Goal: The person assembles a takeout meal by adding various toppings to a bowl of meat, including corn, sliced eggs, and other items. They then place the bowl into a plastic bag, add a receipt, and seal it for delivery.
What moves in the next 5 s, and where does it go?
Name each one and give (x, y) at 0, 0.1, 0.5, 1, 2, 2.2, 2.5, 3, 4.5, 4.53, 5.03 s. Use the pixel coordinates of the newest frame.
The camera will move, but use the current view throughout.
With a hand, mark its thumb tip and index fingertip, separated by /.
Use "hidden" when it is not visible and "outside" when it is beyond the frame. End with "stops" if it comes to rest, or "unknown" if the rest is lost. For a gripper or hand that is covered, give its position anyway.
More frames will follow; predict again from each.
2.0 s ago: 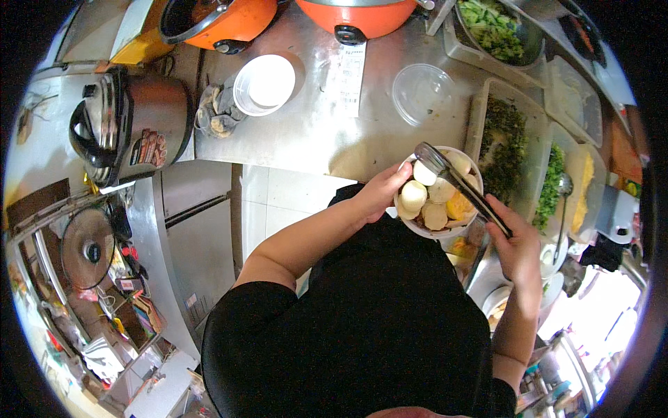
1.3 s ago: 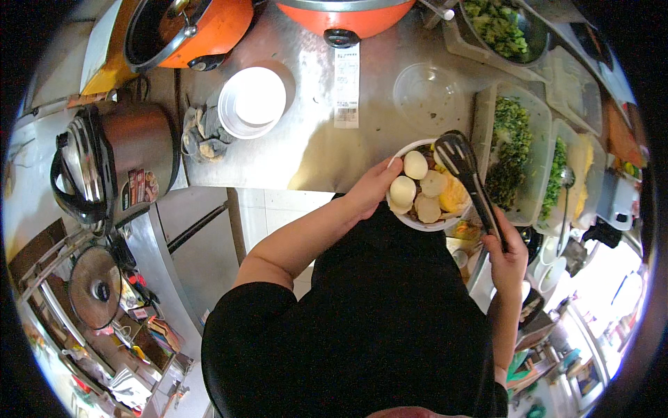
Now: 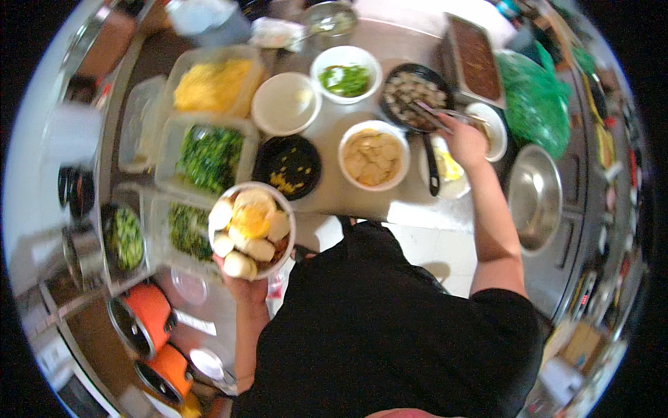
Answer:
white takeout bowl of food: (252, 230) (252, 226) (226, 256) (193, 327) (220, 348) (217, 336) (211, 320) (192, 335) (192, 326) stops
metal tongs with black grips: (438, 117) (434, 107) (272, 210) (194, 266) (201, 196) (204, 182) stops
large clear plastic lid: (189, 284) (189, 284) (189, 284) (189, 284) (175, 270) (149, 274) (187, 271) (211, 302) (212, 305) (212, 306) (207, 301)
meatball: hidden hidden (222, 225) (213, 309) (239, 334) (234, 316) (225, 299) (211, 310) hidden hidden hidden
left hand: (214, 254)/(232, 229) (217, 253)/(232, 227) (215, 275)/(226, 245) (199, 332)/(202, 308) (235, 354)/(236, 336) (228, 337)/(235, 321) (218, 322)/(232, 312) (209, 334)/(216, 320) (223, 307)/(200, 302) (224, 307)/(201, 299) (227, 305)/(211, 301)
right hand: (444, 131)/(444, 115) (446, 129)/(446, 111) (328, 207)/(301, 184) (229, 264)/(204, 245) (197, 265)/(192, 268) (159, 255)/(153, 255) (173, 253)/(174, 252) (194, 302)/(194, 297) (200, 279)/(190, 273) (199, 281)/(188, 276) (233, 316)/(216, 323)

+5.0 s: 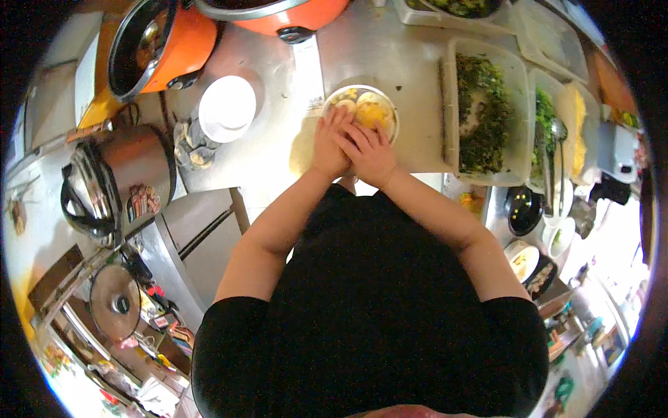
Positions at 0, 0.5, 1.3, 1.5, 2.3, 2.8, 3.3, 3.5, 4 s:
white takeout bowl of food: (360, 119) (361, 124) (388, 145) (374, 159) (239, 257) (231, 271) (219, 280) (221, 286) (191, 316)
large clear plastic lid: (360, 116) (369, 119) (394, 144) (383, 154) (244, 243) (236, 261) (222, 275) (223, 282) (191, 315)
paper order receipt: (308, 75) (308, 75) (305, 81) (262, 152) (293, 299) (276, 307) (198, 309) (193, 299) (192, 301)
meatball: hidden (366, 123) (389, 147) (381, 158) hidden hidden hidden (227, 286) hidden
left hand: (355, 138)/(354, 115) (246, 136)/(249, 140) (321, 84)/(309, 83) (276, 142)/(277, 133) (283, 291)/(281, 285) (274, 300)/(267, 289) (209, 297)/(209, 281) (203, 294)/(210, 280) (199, 295)/(196, 304)
right hand: (350, 153)/(336, 135) (396, 127)/(414, 113) (412, 149)/(412, 142) (403, 156)/(401, 142) (238, 226)/(244, 217) (221, 251)/(228, 242) (218, 269)/(212, 256) (221, 279)/(217, 262) (102, 345)/(96, 346)

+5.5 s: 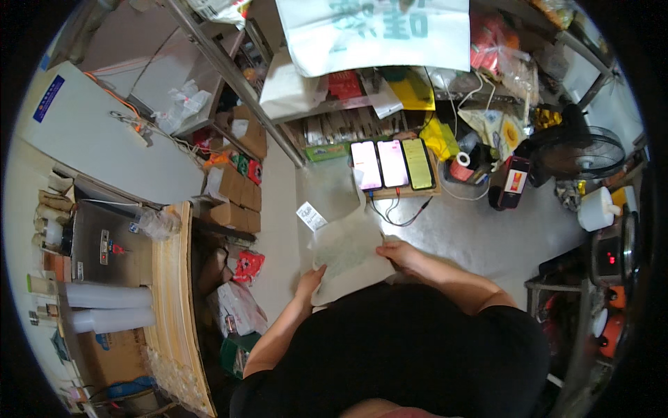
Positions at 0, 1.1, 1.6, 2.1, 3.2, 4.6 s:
white takeout bowl of food: (358, 243) (358, 243) (358, 243) (358, 243) (377, 245) (361, 260)
large clear plastic lid: (358, 242) (358, 242) (358, 242) (358, 242) (378, 245) (360, 260)
white plastic bag with green print: (350, 254) (366, 246) (369, 239) (376, 255) (313, 287) (355, 265)
left hand: (327, 266)/(324, 265) (332, 276)/(331, 270) (304, 251)/(307, 233) (325, 294)/(326, 291) (273, 301)/(283, 291) (287, 317)/(290, 315)
right hand: (375, 249)/(373, 252) (389, 218)/(389, 212) (398, 231)/(394, 221) (411, 229)/(400, 219) (394, 242)/(392, 237) (371, 237)/(372, 242)

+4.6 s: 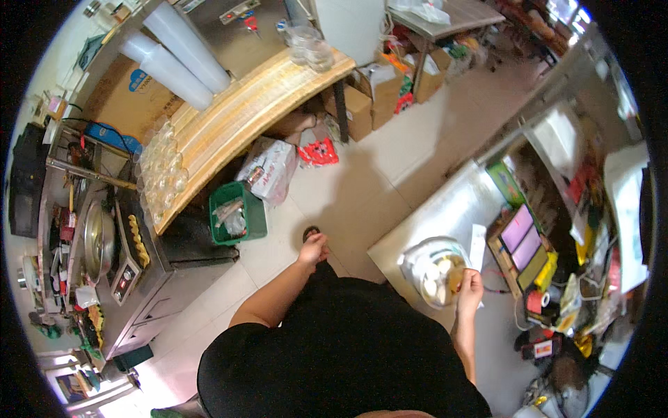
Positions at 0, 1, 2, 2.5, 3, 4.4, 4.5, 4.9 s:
clear plastic soup cup: hidden hidden (272, 50) (254, 47) stops
left hand: (325, 235)/(324, 234) (267, 81)/(267, 84) (266, 70)/(264, 73) (263, 85)/(259, 90) (194, 91)/(189, 92) (242, 113)/(240, 118) stops
right hand: (466, 271)/(462, 274) (342, 97)/(340, 97) (345, 45)/(344, 45) (260, 32)/(250, 28) (268, 44)/(259, 38) (268, 39)/(258, 32) stops

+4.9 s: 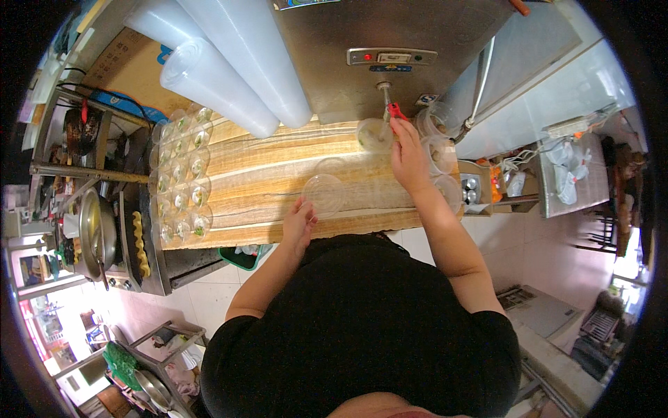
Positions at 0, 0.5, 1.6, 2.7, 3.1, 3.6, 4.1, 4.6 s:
clear plastic soup cup: (375, 134) (375, 134) (367, 145) (357, 189) (357, 189) (353, 192) (362, 190) (393, 296)
small clear cup lid: (324, 194) (321, 194) (369, 141) (362, 188) (360, 189) (358, 192) (367, 192) (397, 302)
left hand: (309, 203)/(304, 196) (307, 203)/(303, 196) (350, 140)/(348, 134) (340, 177)/(339, 169) (342, 192)/(337, 175) (338, 188)/(334, 164) (362, 207)/(372, 166) (374, 290)/(410, 277)
right hand: (399, 143)/(395, 120) (398, 135)/(394, 121) (380, 159)/(379, 161) (348, 207)/(365, 169) (360, 194)/(372, 183) (350, 209)/(355, 164) (427, 274)/(426, 272) (403, 363)/(395, 362)

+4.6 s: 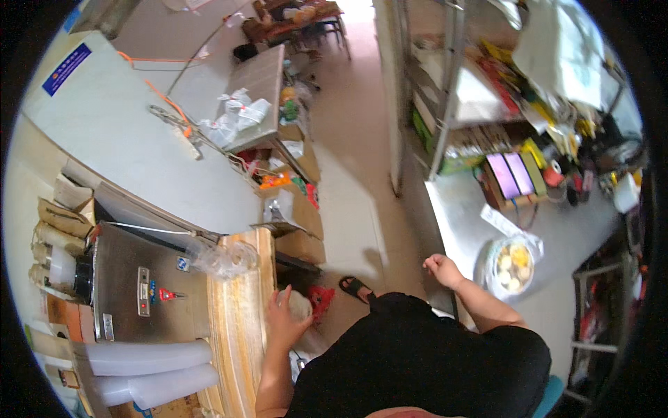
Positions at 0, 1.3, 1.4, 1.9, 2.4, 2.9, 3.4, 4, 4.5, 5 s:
white plastic bag with green print: (506, 266) (506, 266) (506, 266) (506, 266) (506, 266) (510, 268) (518, 265) (534, 246) stops
clear plastic soup cup: (293, 308) (536, 248) (537, 254) stops
small clear cup lid: (293, 306) (535, 247) (537, 253) stops
wrapped chopsticks packet: hidden hidden hidden hidden (548, 234) (533, 257) (539, 252) stops
left hand: (310, 318)/(289, 289) (523, 276)/(511, 249) (501, 282)/(482, 267) (496, 283)/(482, 270) (475, 283)/(455, 281) (506, 276)/(501, 271) (520, 265)/(515, 265) (525, 268)/(524, 260) (533, 279)/(532, 268) (535, 276)/(533, 264)
right hand: (424, 262)/(426, 270) (511, 151)/(506, 142) (492, 129)/(489, 121) (503, 122)/(501, 109) (549, 232)/(542, 227) (530, 255)/(527, 251) (551, 239)/(550, 242) (548, 188)/(547, 191) (492, 75)/(484, 66) (494, 71)/(487, 62)

